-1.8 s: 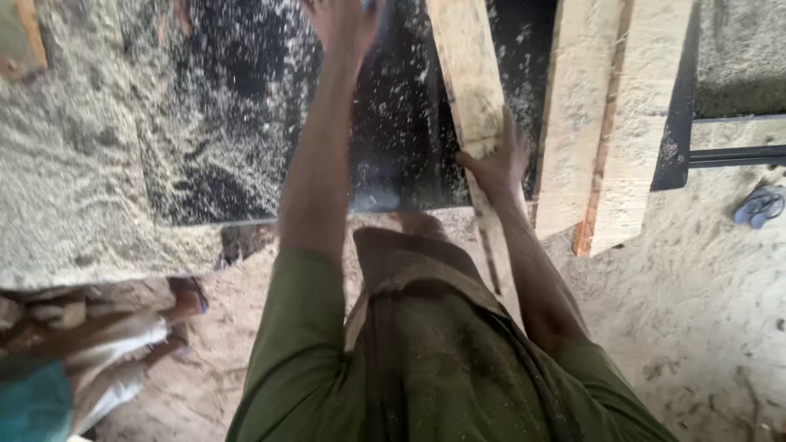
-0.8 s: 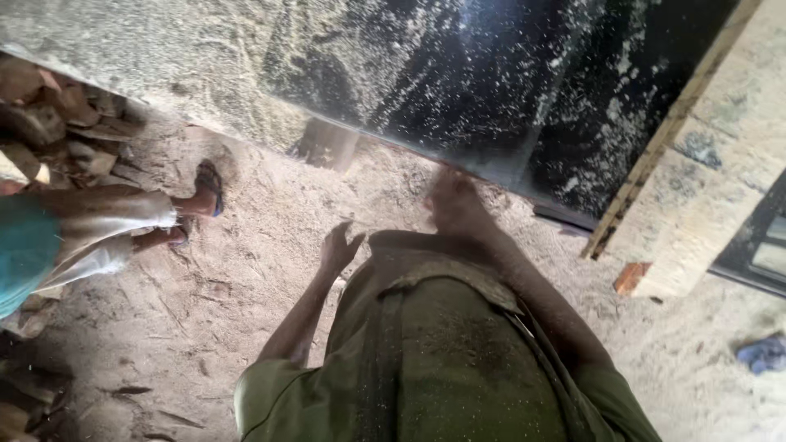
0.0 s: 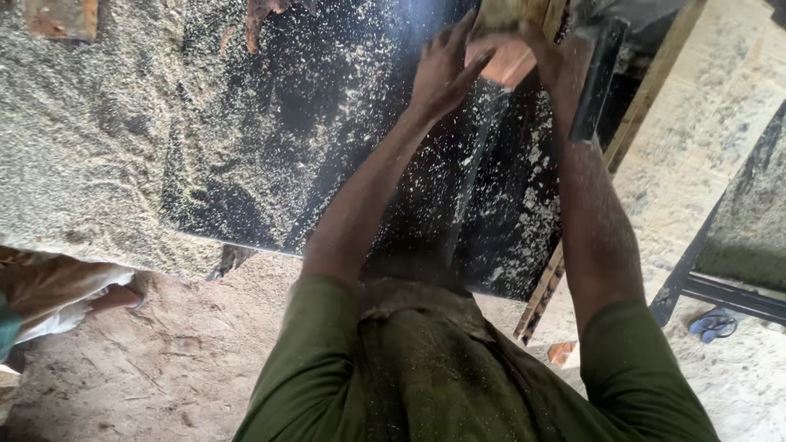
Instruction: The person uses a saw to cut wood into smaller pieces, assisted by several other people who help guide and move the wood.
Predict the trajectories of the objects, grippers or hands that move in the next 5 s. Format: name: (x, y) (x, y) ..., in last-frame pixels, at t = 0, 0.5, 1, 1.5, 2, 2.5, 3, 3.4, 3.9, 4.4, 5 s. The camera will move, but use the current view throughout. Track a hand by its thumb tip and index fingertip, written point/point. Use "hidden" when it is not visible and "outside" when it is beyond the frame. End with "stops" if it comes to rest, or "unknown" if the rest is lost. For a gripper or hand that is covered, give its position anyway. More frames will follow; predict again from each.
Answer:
pale sawn plank with a dark smudge: (549, 25) (520, 119) (488, 248) (493, 205) (637, 301) (683, 241) (683, 241) (683, 241) (683, 241) hidden hidden
long wood slab with greenish bark: (506, 31) (492, 122) (445, 222) hidden hidden hidden (516, 55) (520, 61) (495, 162) (418, 227) (419, 233)
wide yellowish sawn board: hidden hidden hidden hidden hidden hidden hidden hidden hidden (507, 238) (589, 231)
left hand: (503, 48)/outside (480, 171)/(473, 133) (446, 373)/(438, 318) (462, 100)/(434, 48) (320, 309)/(299, 283) (312, 303)/(294, 286) (456, 161)/(437, 122) (515, 80)/(499, 46) (464, 242)/(453, 207) (414, 309)/(395, 265) (397, 330)/(368, 287)
right hand: (502, 14)/outside (476, 137)/(528, 116) (516, 289)/(531, 272) (462, 245)/(525, 211) (617, 249)/(678, 237) (530, 248)/(587, 225) (502, 123)/(546, 87) (503, 37)/(536, 19) (467, 210)/(493, 202) (502, 286)/(506, 272) (439, 278)/(448, 255)

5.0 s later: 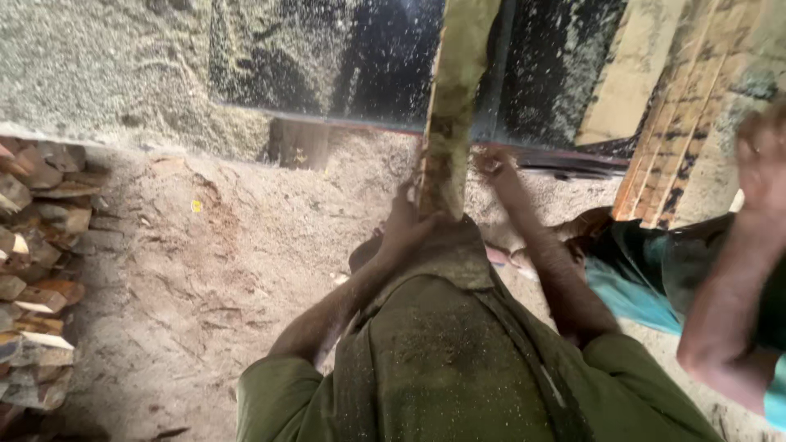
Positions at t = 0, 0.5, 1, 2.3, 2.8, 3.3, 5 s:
long wood slab with greenish bark: (457, 98) (463, 114) (404, 125) hidden hidden hidden hidden
tapered bark offcut: hidden hidden hidden (314, 275) outside outside hidden
left hand: (445, 209)/(409, 178) (459, 220)/(426, 188) (431, 249)/(399, 216) outside (207, 330)/(174, 345) (343, 176)/(320, 159) outside
right hand: (480, 161)/(485, 146) (455, 184)/(477, 156) (418, 123)/(443, 113) outside (443, 33)/outside outside (365, 179)/(352, 129)

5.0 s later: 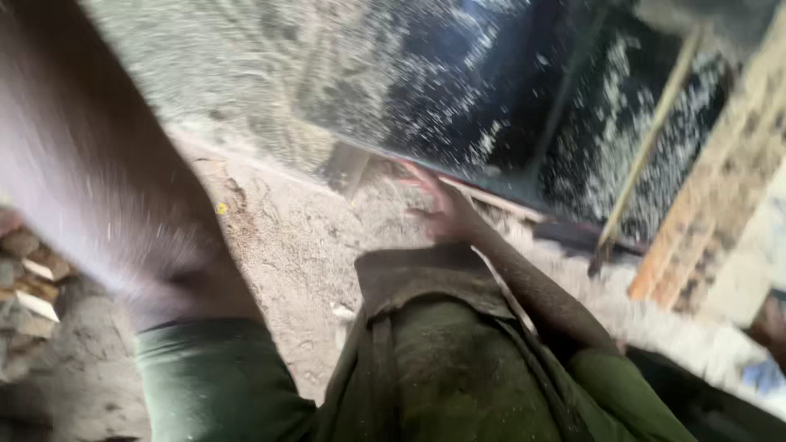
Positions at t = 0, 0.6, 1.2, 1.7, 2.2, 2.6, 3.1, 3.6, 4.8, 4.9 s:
narrow wood slab with one pale cut face: hidden (579, 64) (574, 80) (531, 170) (486, 159) (473, 166) (366, 282) hidden hidden hidden
narrow sawn plank: hidden (598, 67) (599, 65) (563, 167) (561, 200) (670, 163) (656, 163) (656, 163) (676, 177) (680, 170)
left hand: outside (459, 172)/(451, 149) (602, 89)/(570, 42) (527, 237)/(493, 201) (452, 237)/(439, 220) (429, 250)/(438, 239) (297, 391)/(313, 400) (195, 87)/(187, 73) (334, 272)/(325, 272) (338, 269)/(328, 268)
right hand: (404, 217)/(404, 170) (617, 110)/(648, 91) (566, 85)/(577, 89) (509, 253)/(536, 237) (512, 261)/(546, 242) (587, 189)/(641, 171) (373, 265)/(370, 267) unknown

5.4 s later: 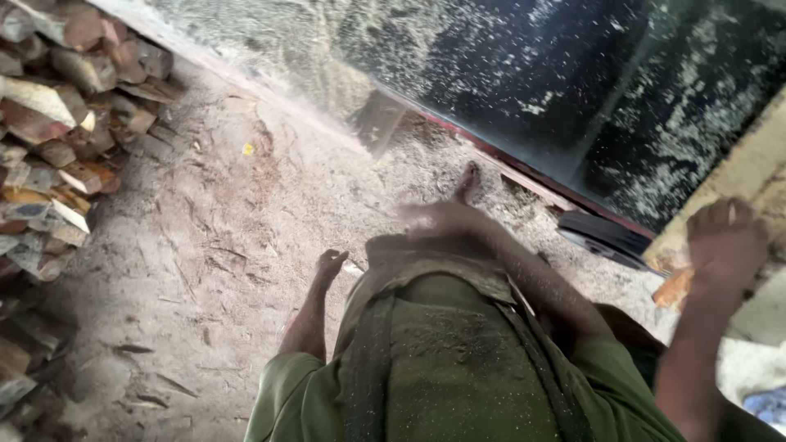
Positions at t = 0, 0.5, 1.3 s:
left hand: (356, 243)/(342, 245) (379, 191)/(368, 182) outside
right hand: (413, 226)/(403, 199) (500, 188)/(509, 157) outside

